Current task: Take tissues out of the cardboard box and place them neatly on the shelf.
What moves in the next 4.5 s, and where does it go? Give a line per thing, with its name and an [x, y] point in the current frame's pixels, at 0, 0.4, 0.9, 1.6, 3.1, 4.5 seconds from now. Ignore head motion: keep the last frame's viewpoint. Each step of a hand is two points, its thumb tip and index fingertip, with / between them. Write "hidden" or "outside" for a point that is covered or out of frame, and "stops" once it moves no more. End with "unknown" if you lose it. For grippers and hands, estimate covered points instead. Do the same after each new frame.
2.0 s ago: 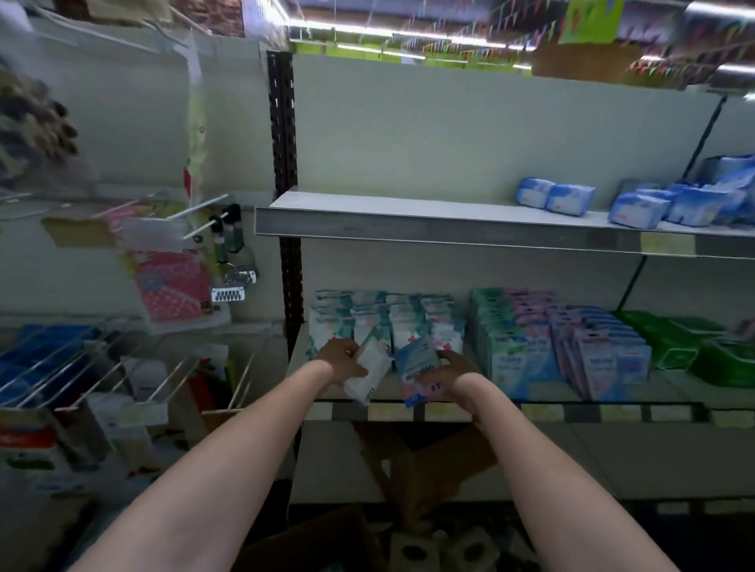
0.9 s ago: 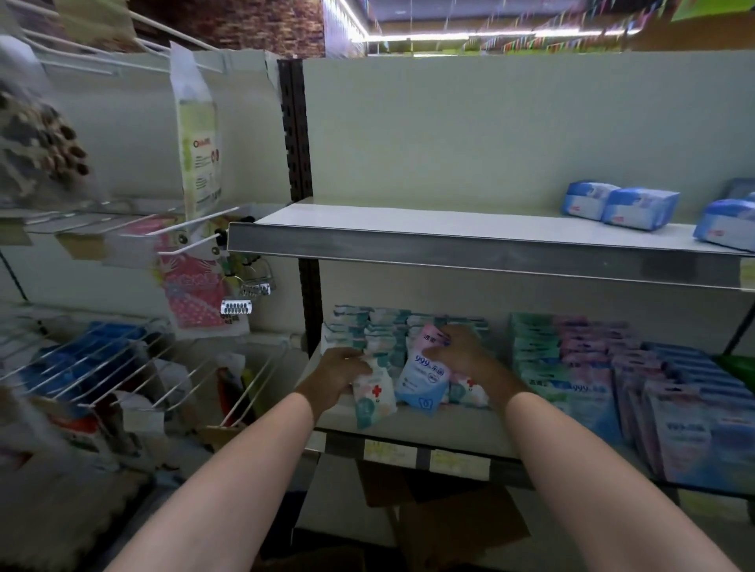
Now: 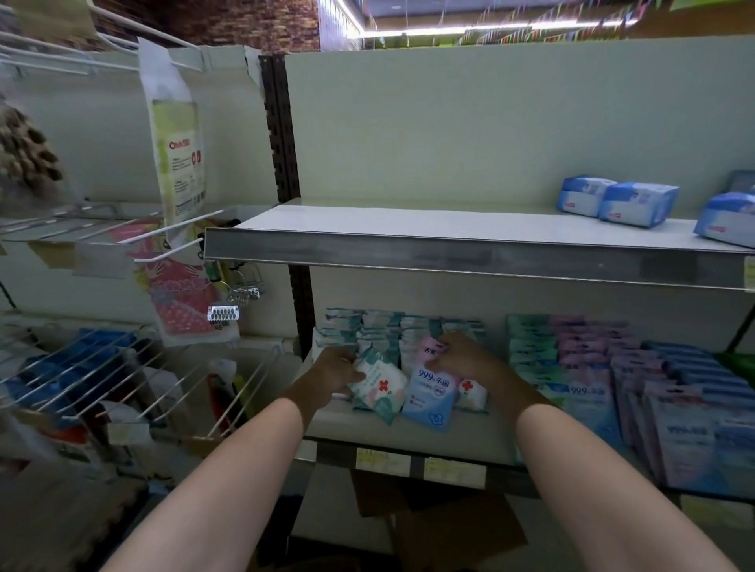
white and teal wipes pack: [381, 387] [374, 381] [360, 378] [330, 371] [326, 377] [326, 377]
pink and blue wipes pack: [431, 384] [431, 390] [427, 391] [387, 385] [534, 435] [623, 421]
left hand: [365, 379]/[357, 363] [356, 379]/[356, 367] [354, 389]/[349, 375] [329, 380]/[309, 365] [523, 437]/[510, 422] [592, 381]/[604, 382]
right hand: [430, 367]/[434, 363] [427, 373]/[435, 360] [421, 375]/[432, 361] [379, 369]/[383, 358] [609, 437]/[602, 418] [645, 388]/[640, 387]

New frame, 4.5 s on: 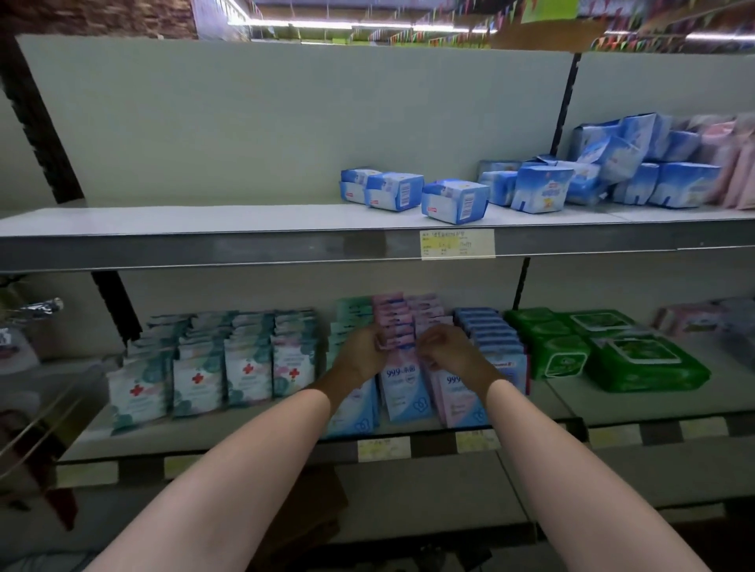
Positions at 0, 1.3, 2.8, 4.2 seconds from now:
pink and blue wipes pack: [405, 382] hidden hidden [327, 410]
pink and blue wipes pack: hidden hidden outside [186, 494]
pink and blue wipes pack: hidden hidden outside [138, 517]
left hand: [383, 351]/[389, 351] outside outside [185, 497]/[197, 478]
right hand: [420, 351]/[417, 351] outside outside [248, 493]/[261, 464]

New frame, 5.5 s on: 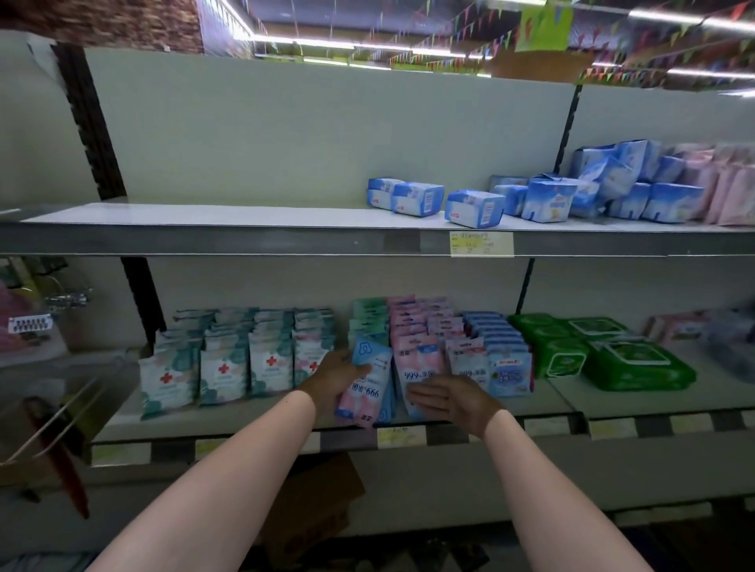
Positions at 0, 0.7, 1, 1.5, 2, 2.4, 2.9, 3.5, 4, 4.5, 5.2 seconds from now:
pink and blue wipes pack: [365, 382] [364, 383] [378, 382] [390, 362] [419, 378] [423, 379] [428, 381] stops
left hand: [372, 369]/[370, 361] [371, 371]/[369, 362] [380, 359]/[377, 351] [385, 356]/[379, 354] [413, 390]/[414, 374] [424, 400]/[412, 380] [424, 403]/[413, 384] [340, 426]/[336, 432] outside outside outside
right hand: [425, 379]/[420, 381] [417, 401]/[447, 375] [429, 379]/[450, 372] [443, 368]/[455, 375] [449, 376]/[457, 382] [449, 372]/[461, 380] [448, 381]/[455, 389] [390, 423]/[390, 426] [192, 544]/[202, 546] outside outside

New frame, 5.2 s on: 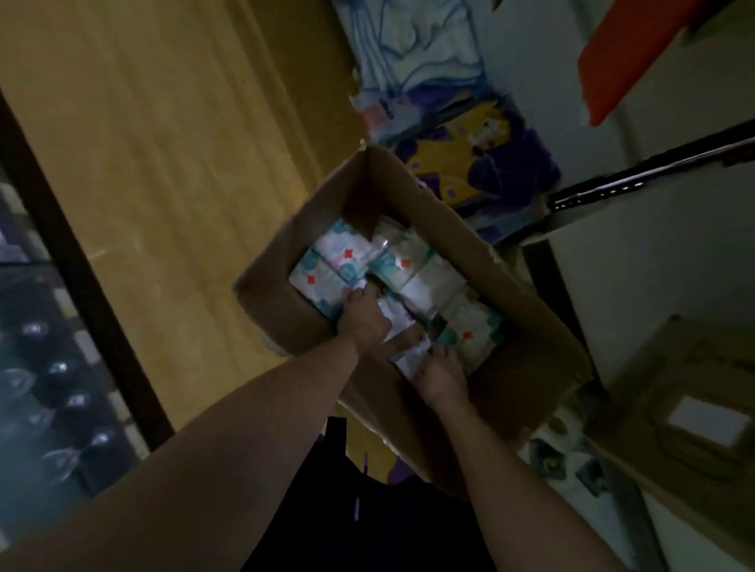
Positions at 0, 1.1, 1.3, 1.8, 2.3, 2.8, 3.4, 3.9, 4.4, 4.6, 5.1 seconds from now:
white and teal wipes pack: [390, 314] [375, 310] [376, 316] [444, 360] hidden hidden hidden hidden hidden hidden hidden
white and teal wipes pack: [413, 359] [405, 362] [421, 355] [521, 414] hidden hidden hidden outside hidden hidden hidden
left hand: [381, 317]/[371, 293] [392, 329]/[378, 313] [375, 324]/[373, 284] [485, 348]/[494, 309] unknown
right hand: [419, 364]/[429, 347] [407, 375]/[423, 359] [430, 370]/[436, 350] [568, 395]/[607, 351] unknown

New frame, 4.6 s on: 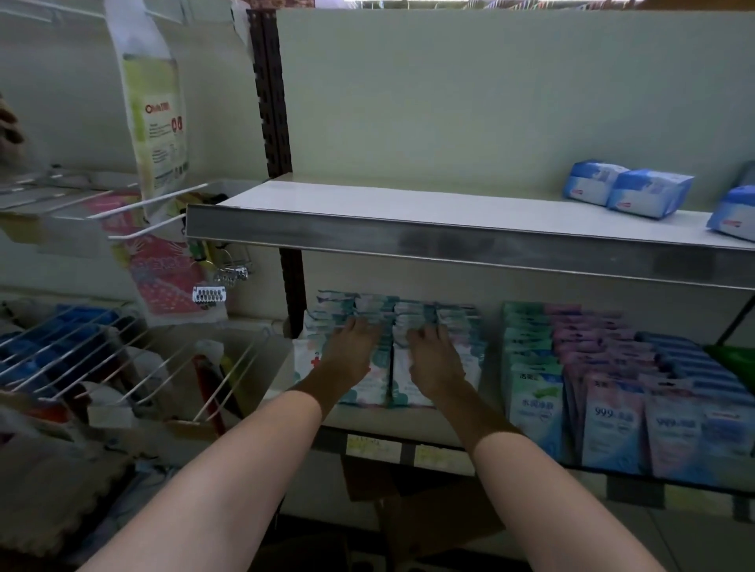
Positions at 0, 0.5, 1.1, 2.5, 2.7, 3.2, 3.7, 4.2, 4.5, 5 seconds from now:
white and teal wipes pack: hidden hidden hidden hidden outside outside [220, 559] [291, 456] [334, 432] [397, 390]
white and teal wipes pack: hidden hidden hidden outside outside outside [290, 539] [355, 455] [406, 445] [462, 414]
left hand: [362, 361]/[375, 322] [333, 414]/[331, 404] outside outside outside outside [221, 543]/[246, 514] [297, 436]/[299, 419] [343, 404]/[344, 374] [393, 392]/[401, 366]
right hand: [416, 365]/[412, 331] [364, 426]/[365, 428] outside outside outside outside [293, 540]/[302, 513] [347, 436]/[375, 432] [404, 417]/[429, 426] [465, 416]/[480, 387]

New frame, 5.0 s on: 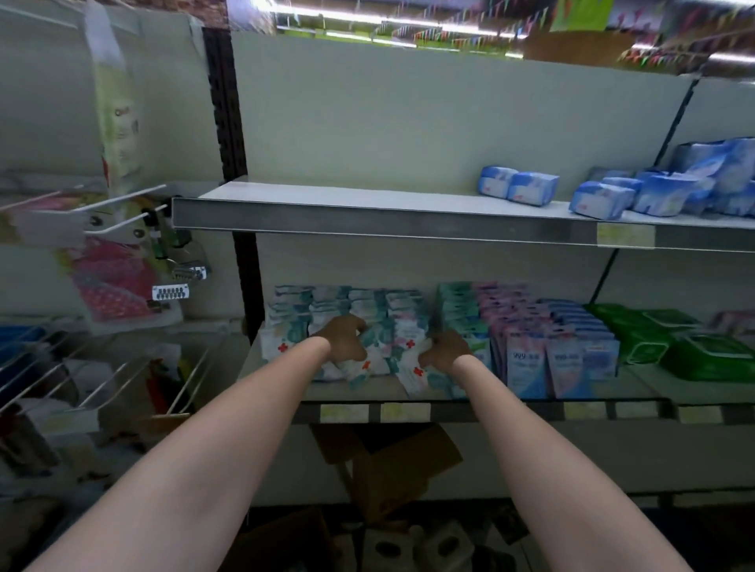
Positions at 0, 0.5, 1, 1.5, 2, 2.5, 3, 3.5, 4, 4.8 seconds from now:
white and teal wipes pack: [366, 354] [376, 349] [368, 343] [293, 364] [290, 353] [297, 353] [297, 353] [297, 353] [297, 353] hidden
white and teal wipes pack: [419, 368] [419, 352] [412, 345] [414, 343] [414, 343] [414, 343] [414, 343] [414, 343] hidden hidden
left hand: [363, 355]/[366, 336] [373, 349]/[372, 331] [363, 348]/[356, 338] [285, 370]/[280, 357] [271, 349]/[270, 342] [263, 366]/[254, 372] [232, 425]/[239, 421] [218, 514]/[221, 511] outside outside
right hand: [421, 367]/[430, 346] [419, 338]/[406, 325] [399, 327]/[396, 297] [337, 357]/[334, 354] [326, 361]/[323, 357] [293, 377]/[291, 376] [244, 432]/[241, 423] [251, 499]/[246, 493] outside outside

